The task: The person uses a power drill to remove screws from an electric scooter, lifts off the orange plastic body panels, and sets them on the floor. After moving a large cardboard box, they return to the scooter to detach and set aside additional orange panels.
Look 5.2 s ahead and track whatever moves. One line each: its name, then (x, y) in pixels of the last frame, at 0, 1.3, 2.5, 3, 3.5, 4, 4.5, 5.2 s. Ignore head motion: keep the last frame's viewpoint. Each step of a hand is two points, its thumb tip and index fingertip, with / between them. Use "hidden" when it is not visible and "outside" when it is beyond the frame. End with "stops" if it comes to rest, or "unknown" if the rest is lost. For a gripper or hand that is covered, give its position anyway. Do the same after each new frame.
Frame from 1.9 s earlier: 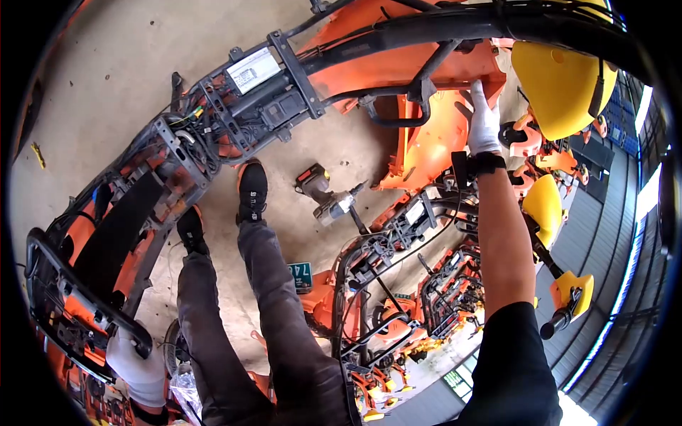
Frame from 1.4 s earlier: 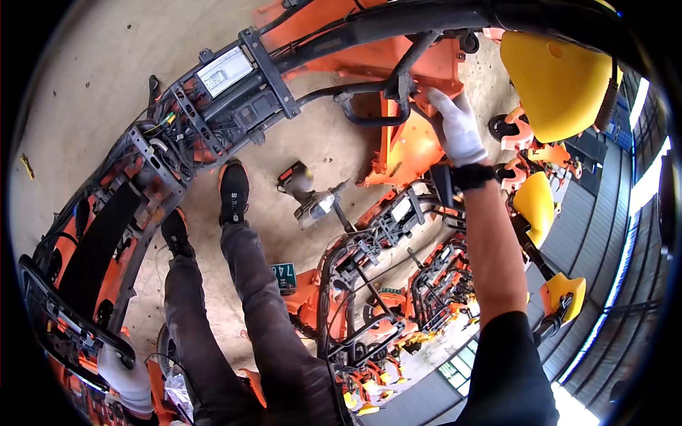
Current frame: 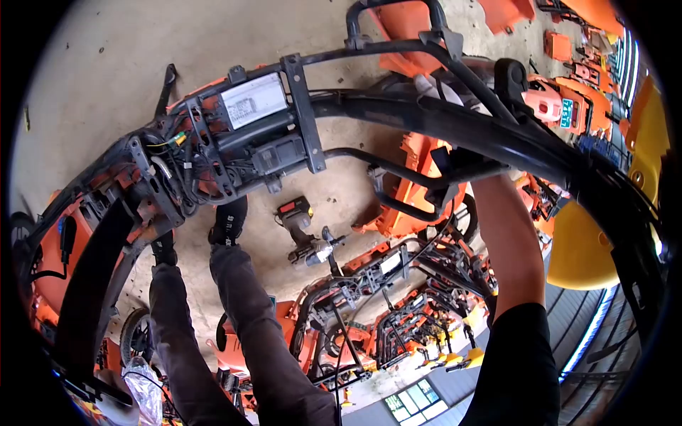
gray cordless power drill: (304, 234) (304, 234) (272, 257) (194, 338) (131, 409) hidden hidden hidden
orange lower fairing panel: (407, 34) outside stops
left hand: (106, 371)/(109, 378) (112, 372)/(113, 378) (118, 378)/(111, 379) (123, 414)/(102, 405) (139, 422)/(125, 412) unknown
right hand: (425, 76)/(410, 78) (412, 201)/(406, 199) (267, 270)/(294, 263) (179, 345)/(173, 324) outside/(124, 425) unknown

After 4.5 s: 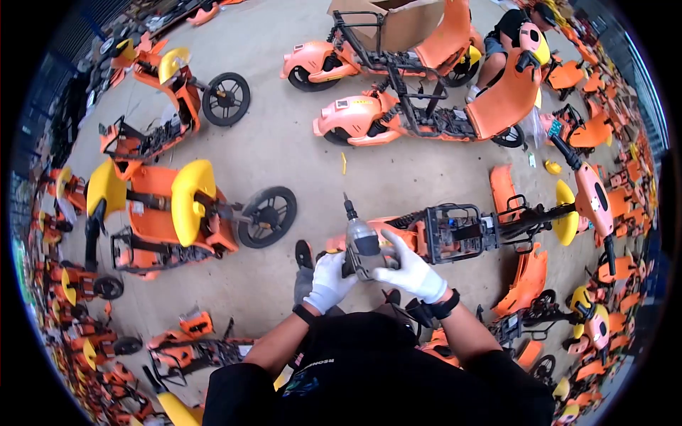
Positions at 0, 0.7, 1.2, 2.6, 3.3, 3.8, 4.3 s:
gray cordless power drill: (362, 247) (300, 162) (402, 126) (479, 108) (484, 131) (487, 133) (493, 131)
left hand: (357, 271)/(347, 255) (292, 200)/(286, 187) (334, 128)/(332, 121) (398, 86)/(389, 84) (391, 85)/(379, 85) stops
right hand: (376, 272)/(384, 232) (272, 172)/(284, 162) (386, 125)/(388, 130) (472, 113)/(474, 115) (482, 131)/(482, 133) (485, 134)/(484, 136) (489, 134)/(490, 136)

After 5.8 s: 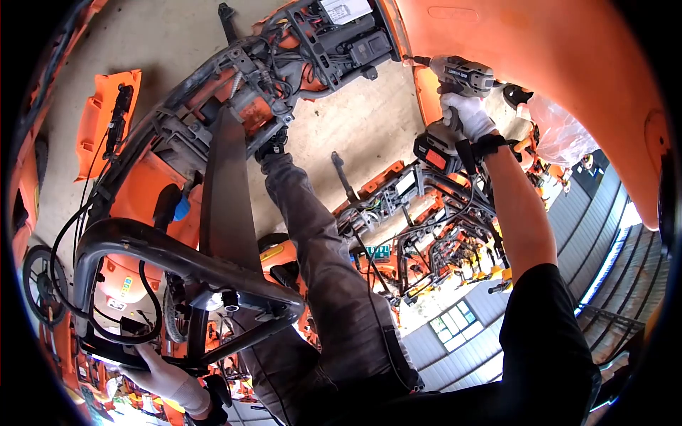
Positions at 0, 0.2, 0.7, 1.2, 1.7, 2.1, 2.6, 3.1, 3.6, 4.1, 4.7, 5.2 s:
gray cordless power drill: (456, 98) (457, 104) (455, 94) (429, 16) (442, 12) (448, 20) (432, 30) (434, 35) (428, 36) (434, 32) (437, 38) (415, 106)
right hand: (444, 95)/(440, 92) (446, 104)/(442, 100) (444, 87)/(441, 100) (412, 2)/(417, 15) outside/(431, 11) outside outside outside outside outside outside (400, 108)/(403, 103)

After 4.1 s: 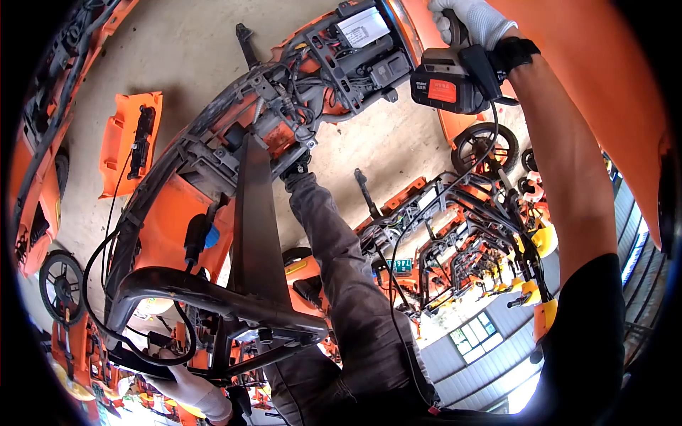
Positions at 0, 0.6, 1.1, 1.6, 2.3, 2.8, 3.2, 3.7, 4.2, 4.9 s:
gray cordless power drill: (452, 60) (455, 64) (435, 135) (424, 167) (399, 145) (384, 155) stops
left hand: (160, 349)/(144, 350) (160, 350)/(144, 351) (158, 350)/(144, 351) (157, 349)/(135, 342) (147, 332)/(127, 330) (146, 326)/(127, 323) (153, 325)/(136, 322) (179, 352)/(165, 351) (180, 356)/(164, 353) (155, 348)/(130, 340)
right hand: (435, 0)/(440, 11) (445, 16)/(438, 19) (420, 134)/(424, 128) (416, 151)/(425, 144) (398, 132)/(404, 131) (369, 148)/(382, 148) (359, 153)/(369, 155) (428, 93)/(435, 91) (422, 81)/(427, 78) (626, 178)/(636, 171)

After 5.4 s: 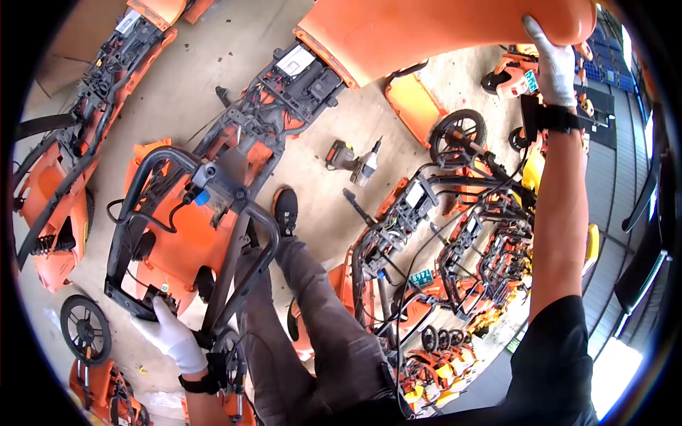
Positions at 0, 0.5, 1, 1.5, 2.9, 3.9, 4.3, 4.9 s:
large orange leg shield panel: (437, 26) (426, 55) (427, 41) (443, 21) (424, 28) (202, 50) (423, 171) (497, 214)
left hand: (152, 295)/(142, 297) (153, 291)/(140, 296) (153, 289)/(140, 292) (152, 288)/(139, 294) (151, 292)/(135, 297) (150, 288)/(143, 293) (149, 285)/(140, 291) (148, 281)/(134, 284)
right hand: (529, 22)/(530, 9) (506, 40)/(518, 29) (550, 39)/(556, 24) (570, 28)/(566, 20) (457, 44)/(464, 39) (391, 187)/(443, 124) (460, 254)/(470, 241) (530, 281)/(540, 279)

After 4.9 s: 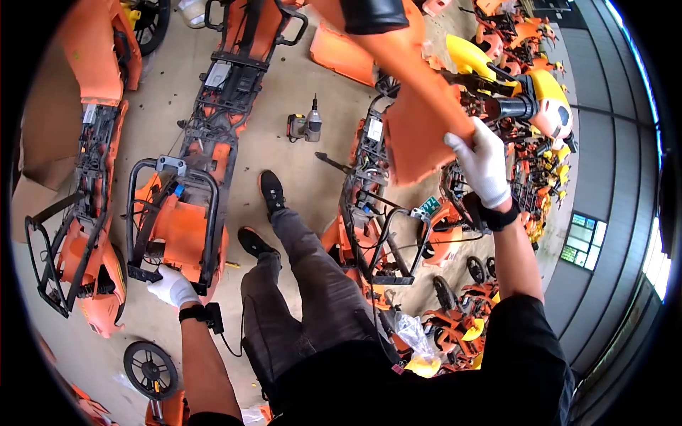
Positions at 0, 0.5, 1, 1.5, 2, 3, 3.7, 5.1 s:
large orange leg shield panel: (416, 101) (430, 140) (490, 177) (436, 118) stops
right hand: (448, 135)/(463, 129) (458, 193)/(465, 189) (503, 177)/(513, 177) (419, 160)/(421, 155) (353, 152)/(355, 147) (326, 142)/(329, 137) (306, 207)/(310, 206) (323, 200)/(325, 201)

